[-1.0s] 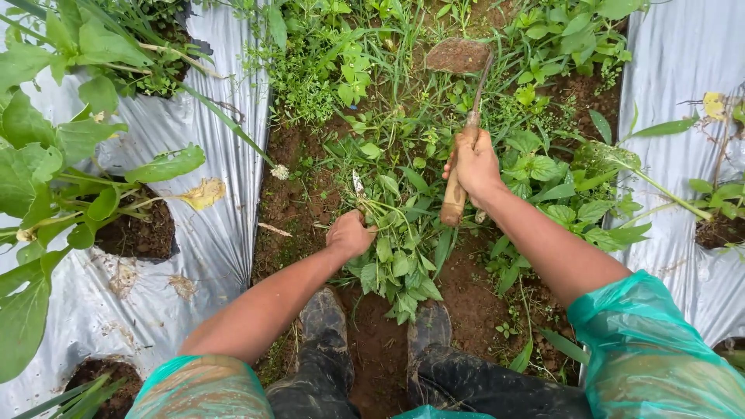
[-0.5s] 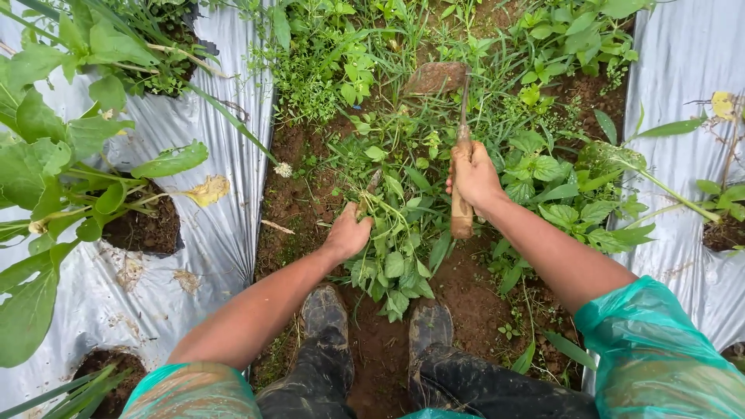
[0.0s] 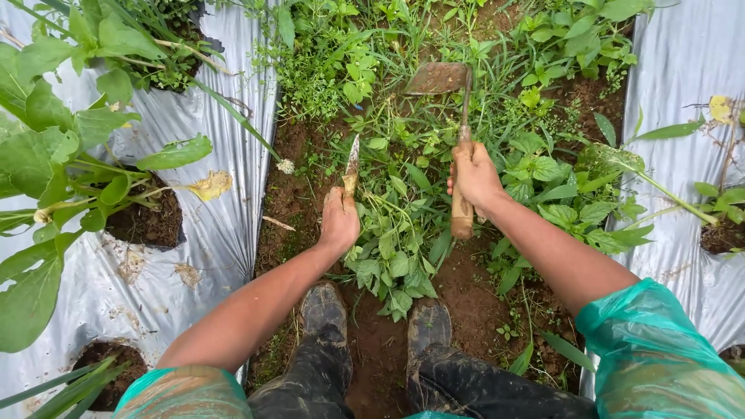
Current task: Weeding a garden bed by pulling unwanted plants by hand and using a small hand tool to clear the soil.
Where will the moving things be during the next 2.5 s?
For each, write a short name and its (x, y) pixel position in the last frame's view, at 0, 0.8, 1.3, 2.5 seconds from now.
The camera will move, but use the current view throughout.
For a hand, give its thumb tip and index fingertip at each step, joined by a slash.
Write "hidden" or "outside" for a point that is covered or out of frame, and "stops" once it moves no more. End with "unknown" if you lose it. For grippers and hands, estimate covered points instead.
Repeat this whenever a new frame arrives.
small hand hoe with wooden handle: (464, 137) (449, 162) (461, 148) (430, 157)
small knife with wooden handle: (350, 175) (318, 156) (320, 159) (319, 165)
left hand: (348, 199)/(352, 199) (330, 187)/(330, 170) (339, 185)/(336, 171) (355, 195)/(347, 175)
right hand: (458, 154)/(455, 154) (445, 167)/(445, 172) (451, 163)/(449, 171) (427, 168)/(425, 173)

